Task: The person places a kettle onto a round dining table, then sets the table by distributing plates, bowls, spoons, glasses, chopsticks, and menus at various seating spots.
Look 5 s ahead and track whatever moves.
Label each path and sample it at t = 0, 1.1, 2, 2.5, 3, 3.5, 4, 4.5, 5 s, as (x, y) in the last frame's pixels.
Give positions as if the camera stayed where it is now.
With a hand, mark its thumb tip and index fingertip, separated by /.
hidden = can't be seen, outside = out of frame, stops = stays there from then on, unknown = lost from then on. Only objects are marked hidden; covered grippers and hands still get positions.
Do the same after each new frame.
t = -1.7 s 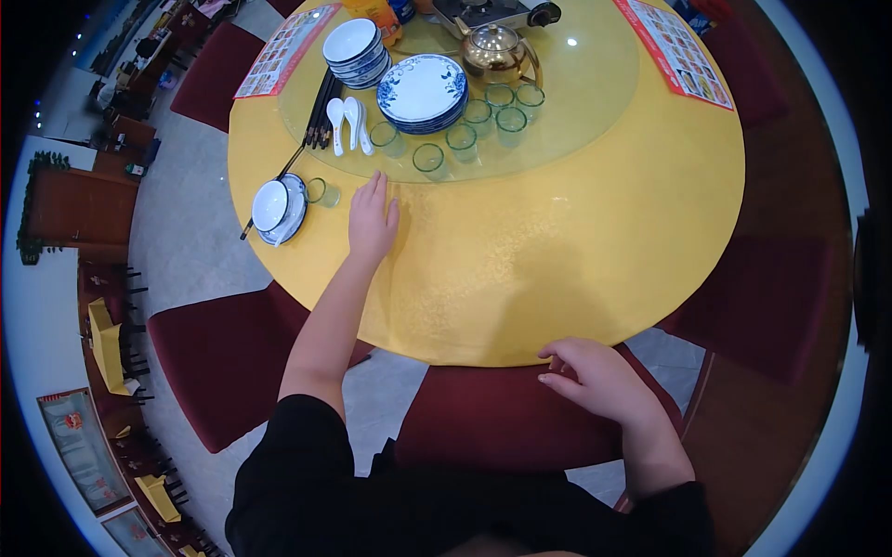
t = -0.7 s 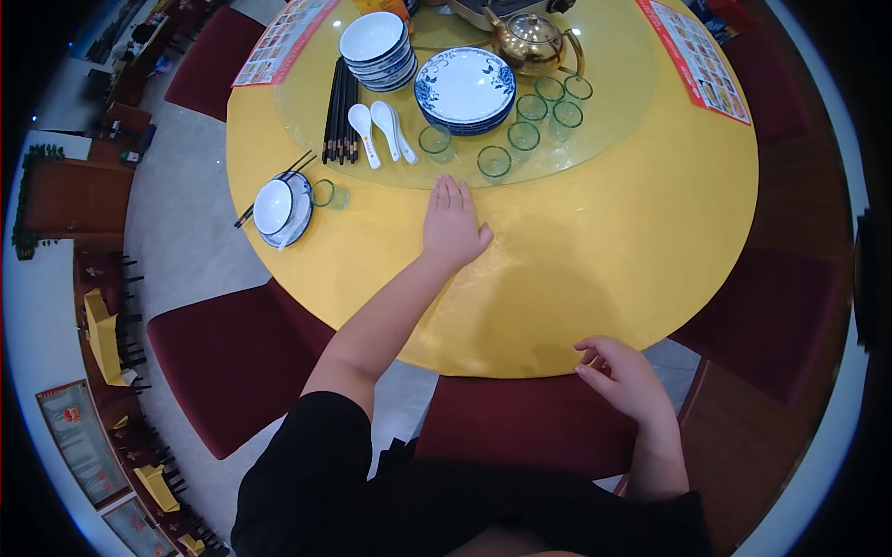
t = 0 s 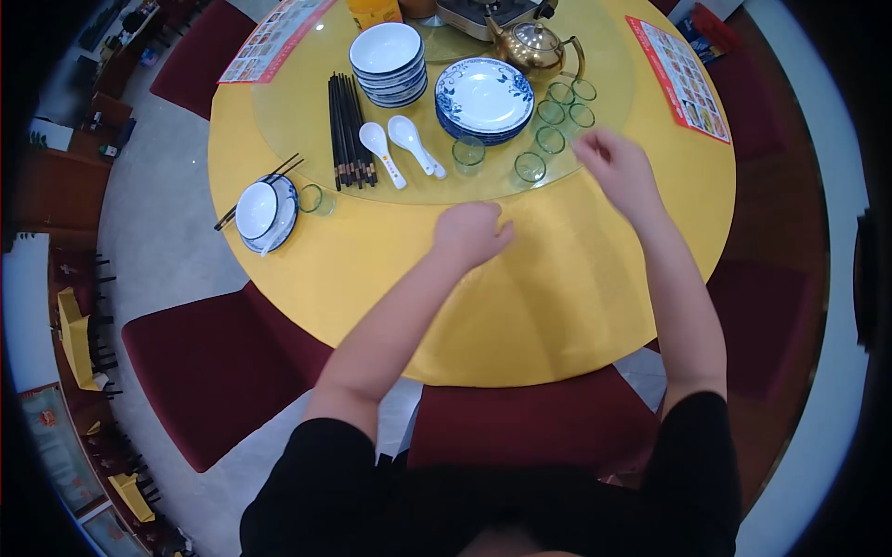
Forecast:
blue-and-white floral plate: (484, 95) (491, 117) (516, 282) (505, 273) stops
white bowl with dark rim: (385, 49) (385, 49) (385, 49) (385, 49) (369, 42) (458, 150) (504, 271) (496, 260) (496, 260)
left hand: (509, 223)/(489, 204) (454, 96)/(434, 106) (480, 295)/(461, 306) (369, 169)/(364, 183) (347, 56)/(335, 67) (421, 168)/(401, 186) (483, 302)/(465, 312) (268, 243)/(276, 247) (186, 270)/(193, 270)
right hand: (576, 150)/(583, 150) (532, 85)/(546, 85) (559, 287)/(575, 295) (435, 144)/(450, 144) (386, 45)/(409, 44) (487, 163)/(505, 183) (536, 299)/(546, 315) (289, 208)/(310, 202) (244, 177)/(260, 165)

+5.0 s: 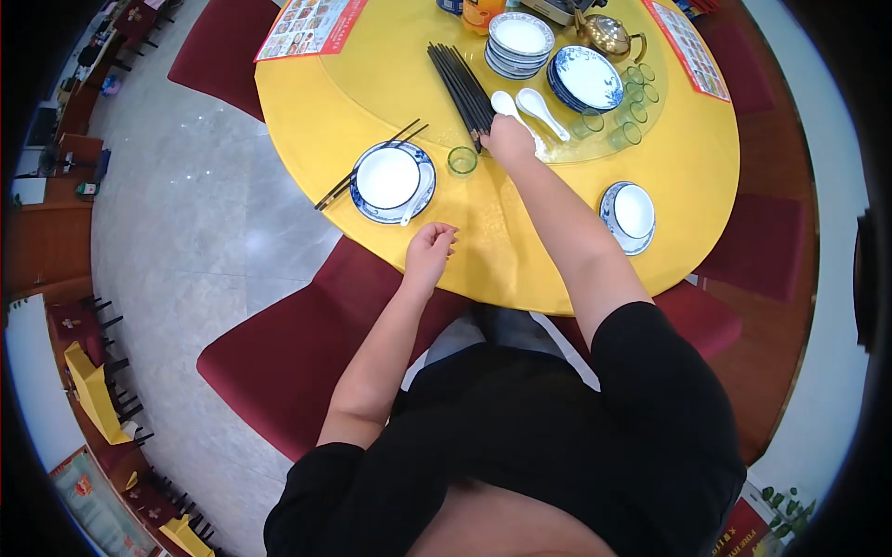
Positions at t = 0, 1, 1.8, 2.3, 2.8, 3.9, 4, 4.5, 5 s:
pair of black chopsticks: hidden (484, 103) (590, 213) (595, 215) stops
left hand: (449, 233)/(455, 232) (497, 252)/(500, 252) (640, 234)/(638, 242) (645, 236)/(641, 241) (650, 248)/(645, 244) (651, 242)/(646, 252) stops
right hand: (483, 140)/(497, 130) (516, 151)/(524, 149) (638, 249)/(634, 260) (645, 251)/(646, 252) (649, 259)/(651, 255) (648, 257)/(651, 259) (649, 255)/(650, 258) (652, 256)/(656, 258) (658, 258)/(662, 258)

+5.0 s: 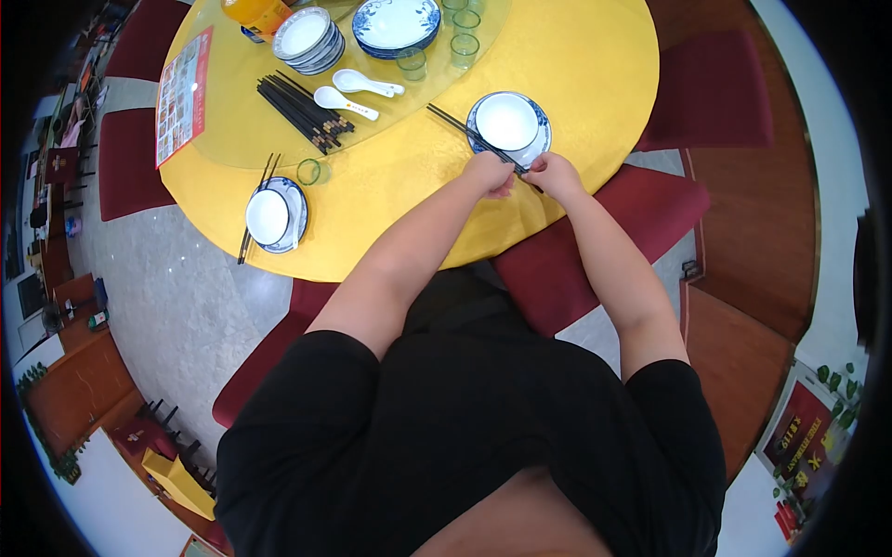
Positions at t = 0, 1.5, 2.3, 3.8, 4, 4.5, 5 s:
white ceramic spoon: (361, 82) (361, 87) (461, 84) hidden hidden hidden hidden
green drinking glass: (464, 50) (464, 50) (464, 50) (464, 50) (470, 57) (523, 66) (520, 71)
left hand: (511, 168)/(509, 182) (314, 290)/(322, 286) (380, 243)/(395, 222) (573, 173)/(566, 144) (557, 153)/(548, 127) (557, 81)/(544, 55) (550, 87)/(539, 63)
right hand: (528, 177)/(537, 173) (338, 109)/(343, 104) (424, 127)/(443, 131) (531, 58)/(537, 39) (497, 60)/(507, 36) (553, 68)/(553, 47) (552, 76)/(549, 53)

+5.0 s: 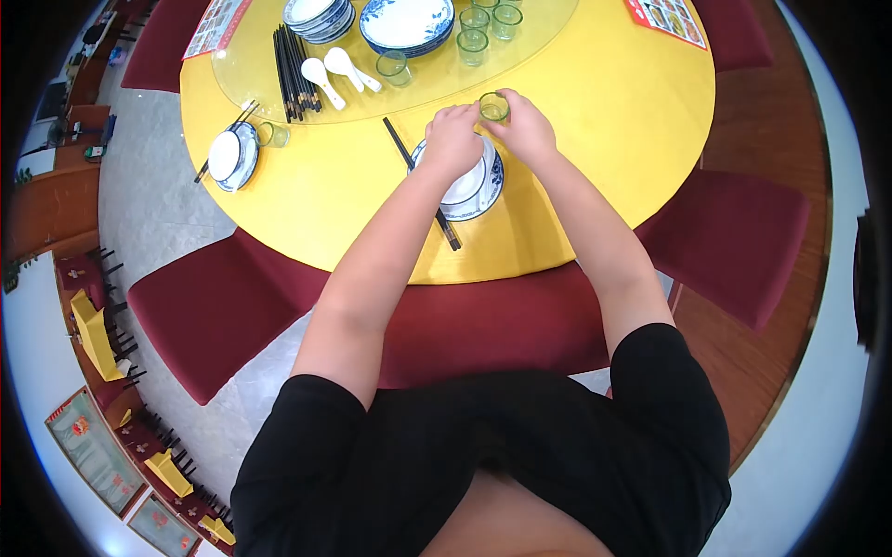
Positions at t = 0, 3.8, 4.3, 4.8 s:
round glass turntable: (390, 21) (390, 21) (434, 12) (421, 16)
green drinking glass: (493, 109) (492, 129) stops

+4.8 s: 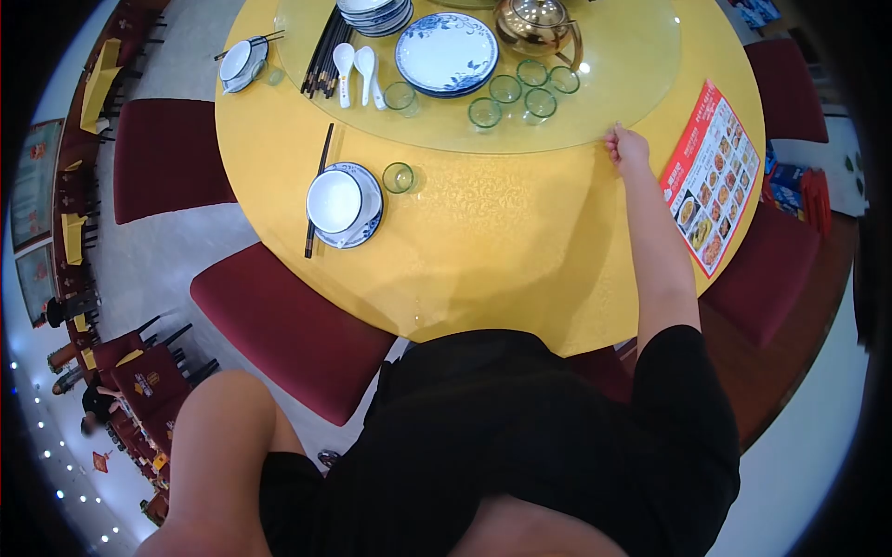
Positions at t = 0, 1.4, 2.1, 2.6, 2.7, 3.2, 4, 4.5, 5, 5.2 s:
blue-and-white floral plate: (446, 52) (446, 52) (520, 57) (524, 62) (527, 59) (588, 213) (571, 264) stops
white bowl with patterned rim: (369, 4) (369, 4) (369, 4) (369, 4) (369, 4) (369, 4) (369, 4) (369, 4) outside (431, 7)
right hand: (615, 122)/(609, 132) (645, 114)/(648, 131) (540, 85)/(546, 109) (544, 94)/(545, 105) (551, 89)/(548, 96) (631, 265)/(622, 265) (652, 300)/(652, 310) (526, 14)/(529, 36) (451, 4)/(464, 12) (460, 8)/(471, 17)

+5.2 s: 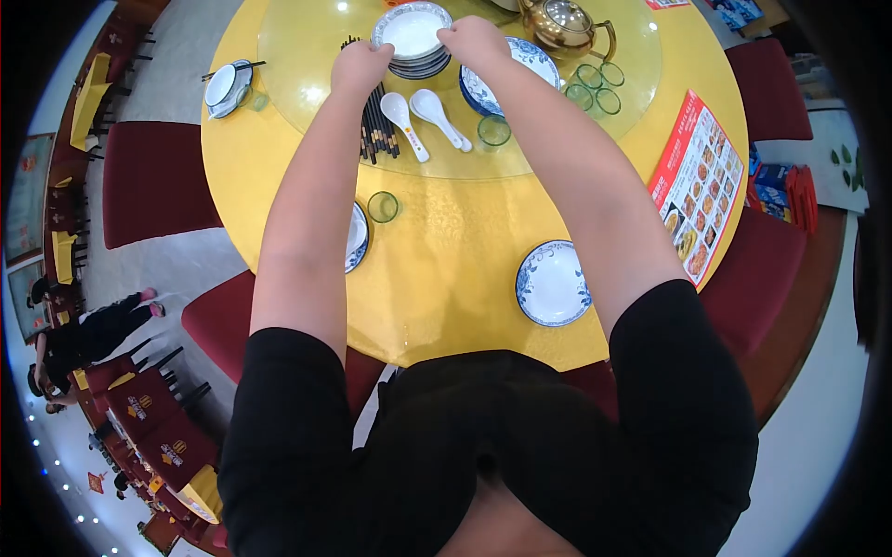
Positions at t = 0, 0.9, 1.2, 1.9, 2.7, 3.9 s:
white bowl with patterned rim: (413, 31) (556, 277) stops
white ceramic spoon: (403, 121) (403, 121) (403, 121) (405, 114) (574, 278) hidden
left hand: (389, 47)/(376, 60) (575, 335)/(557, 341) (566, 321)/(547, 322) (479, 145)/(454, 161) (614, 344)/(611, 351) (612, 227)/(598, 193)
right hand: (441, 34)/(452, 41) (608, 330)/(606, 337) (624, 336)/(623, 348) (625, 320)/(619, 333) (625, 350)/(618, 348) (650, 247)/(665, 228)

